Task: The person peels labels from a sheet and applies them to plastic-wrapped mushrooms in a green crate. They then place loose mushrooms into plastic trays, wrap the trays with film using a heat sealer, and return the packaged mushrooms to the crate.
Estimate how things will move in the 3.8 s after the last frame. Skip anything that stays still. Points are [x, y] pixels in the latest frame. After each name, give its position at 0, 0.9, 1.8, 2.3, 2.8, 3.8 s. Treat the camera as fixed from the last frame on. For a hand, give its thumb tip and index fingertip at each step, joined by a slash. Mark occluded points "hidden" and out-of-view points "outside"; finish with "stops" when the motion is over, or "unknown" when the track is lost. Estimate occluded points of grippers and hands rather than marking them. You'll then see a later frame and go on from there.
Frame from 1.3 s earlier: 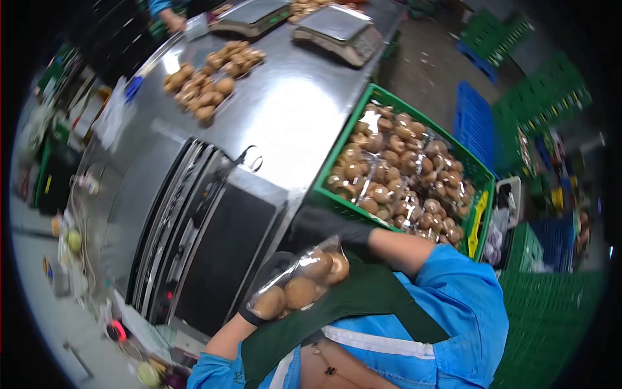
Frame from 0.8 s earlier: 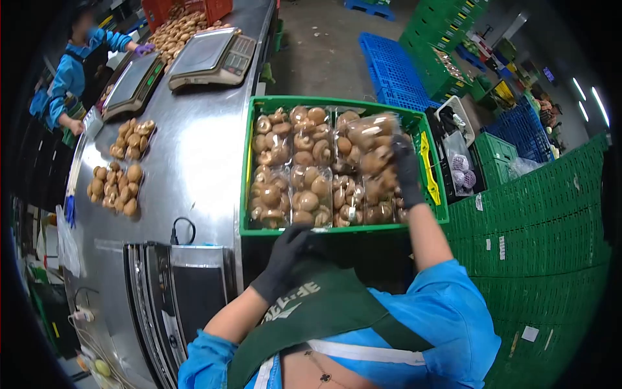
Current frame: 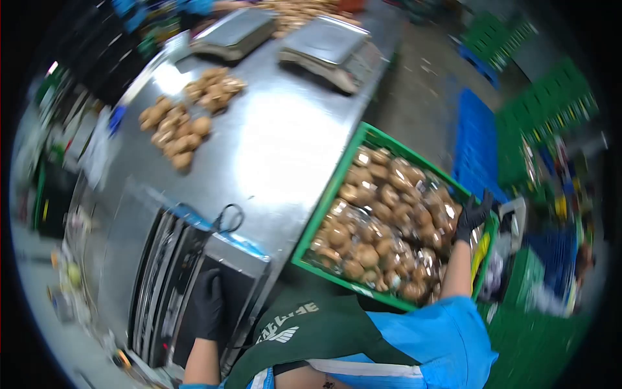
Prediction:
clear tray of large brown mushrooms: [188, 143] [219, 152] [154, 176] [120, 270] [120, 270] [137, 282]
clear wrapping film: [171, 277] [171, 277] [171, 277] [171, 277] [162, 279] [150, 267]
left hand: [218, 279]/[218, 273] [218, 259]/[216, 251] [145, 184]/[125, 183] [106, 309]/[96, 302] [137, 336]/[132, 327] [118, 307]/[121, 301]
right hand: [469, 192]/[478, 186] [203, 162]/[202, 145] [160, 168]/[156, 140] [119, 250]/[112, 231] [150, 248]/[152, 246] [124, 255]/[125, 244]

